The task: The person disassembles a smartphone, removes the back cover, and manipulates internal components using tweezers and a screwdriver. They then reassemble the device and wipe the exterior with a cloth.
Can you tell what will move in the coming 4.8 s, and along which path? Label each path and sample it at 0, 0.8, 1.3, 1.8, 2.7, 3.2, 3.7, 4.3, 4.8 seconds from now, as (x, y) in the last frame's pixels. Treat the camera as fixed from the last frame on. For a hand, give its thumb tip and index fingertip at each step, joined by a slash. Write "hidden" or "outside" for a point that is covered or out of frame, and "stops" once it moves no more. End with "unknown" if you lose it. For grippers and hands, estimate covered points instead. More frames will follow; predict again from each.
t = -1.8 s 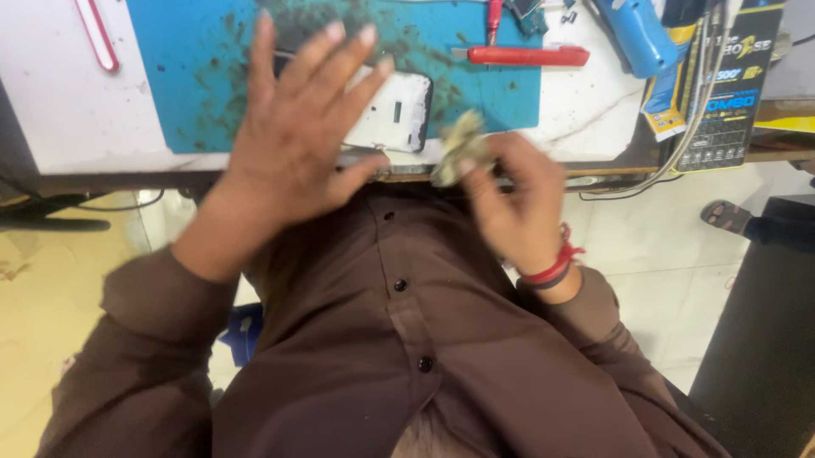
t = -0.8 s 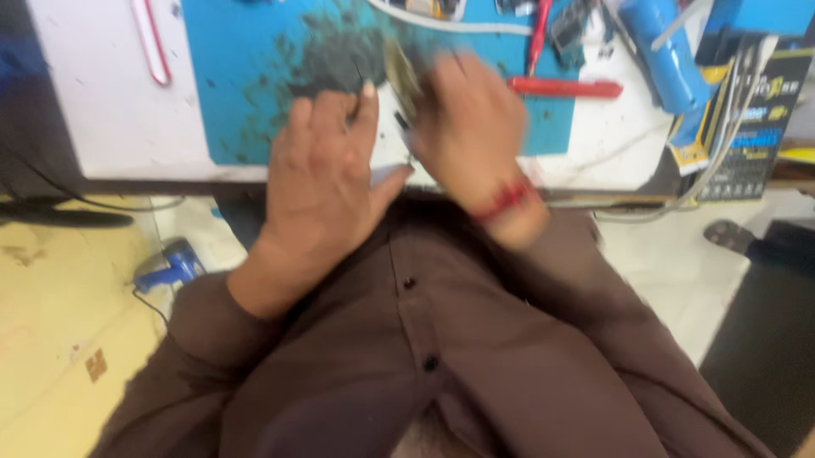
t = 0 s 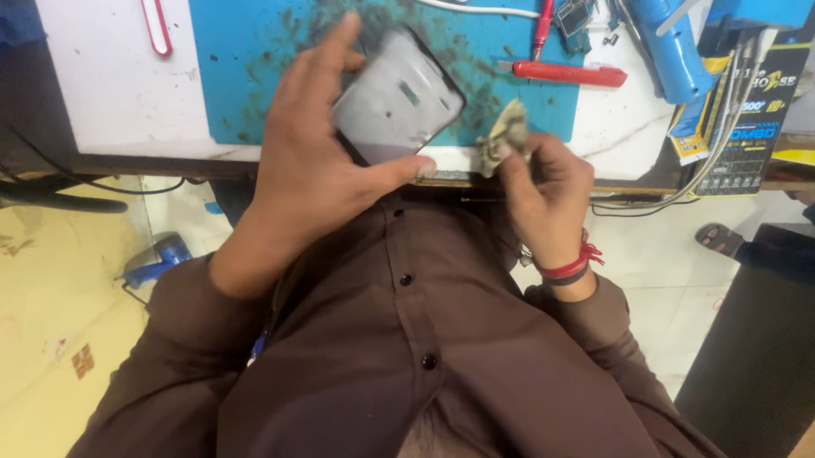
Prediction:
smartphone body with white and dark panel: (386, 97) (377, 97) (380, 103) (382, 105) (382, 103) (385, 98) (383, 93) (383, 122) (383, 121)
crumpled stained cloth: (504, 137) (500, 107) (374, 72) (354, 60) (344, 53) (342, 42) (532, 128) (525, 117) (452, 65)
left hand: (414, 163)/(355, 34) (336, 184)/(336, 156) (422, 170)/(411, 143) (423, 165)/(413, 137) (424, 163)/(416, 136) (426, 158)/(417, 133) (426, 154)/(412, 126) (416, 165)/(407, 94) (422, 159)/(411, 88)
right hand: (500, 150)/(501, 146) (497, 119)/(517, 92) (398, 74)/(389, 68) (390, 69)/(390, 59) (381, 63)/(379, 51) (371, 56)/(372, 41) (540, 131)/(544, 129) (518, 131)/(528, 111) (448, 73)/(459, 67)

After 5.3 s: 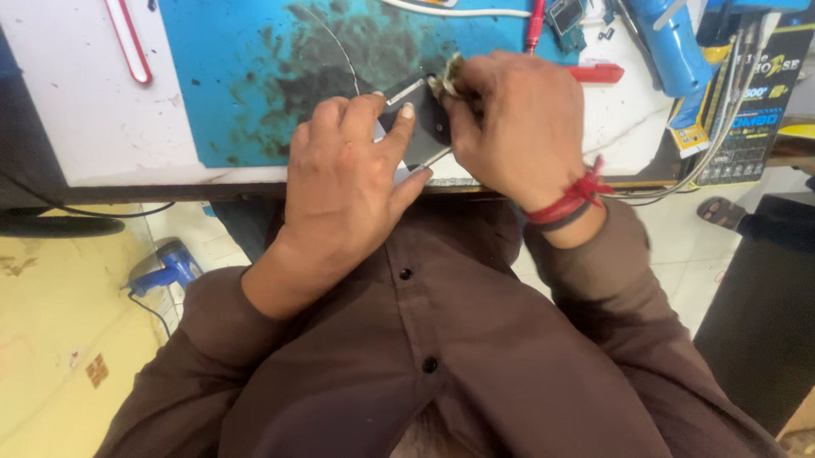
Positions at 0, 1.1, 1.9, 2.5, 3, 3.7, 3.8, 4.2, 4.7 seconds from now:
crumpled stained cloth: (451, 80) (565, 80) (456, 106) (441, 98) (468, 138) (477, 145) (482, 155) (473, 115) (471, 145)
red utility knife: (576, 74) (576, 74) (576, 74) (576, 74) (558, 93) stops
right hand: (443, 90)/(453, 85) (563, 87)/(562, 86) (463, 124)/(481, 129) (451, 108)/(473, 115) (453, 110)/(474, 113) (479, 154)/(499, 158) (493, 162)/(511, 165) (472, 122)/(492, 132) (469, 152)/(487, 150)

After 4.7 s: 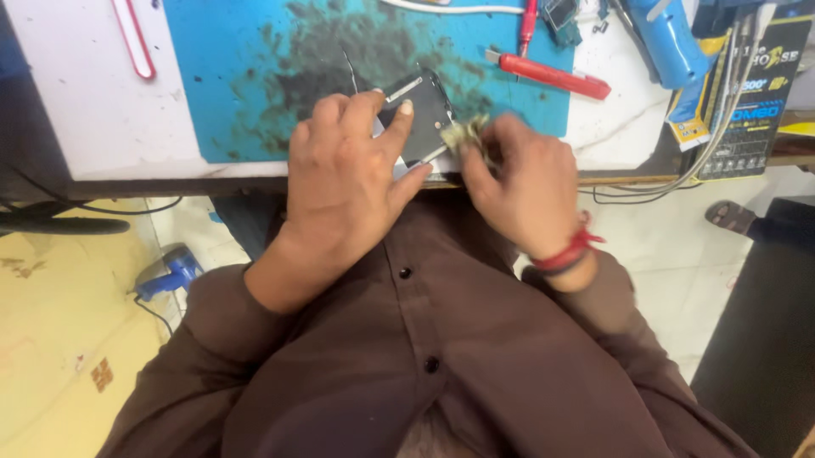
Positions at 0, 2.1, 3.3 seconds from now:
smartphone body with white and dark panel: (382, 140) (414, 123) (409, 127)
crumpled stained cloth: (466, 135) (590, 67) (590, 67)
left hand: (421, 172)/(407, 105) (450, 195)/(443, 122) (454, 190)/(445, 124)

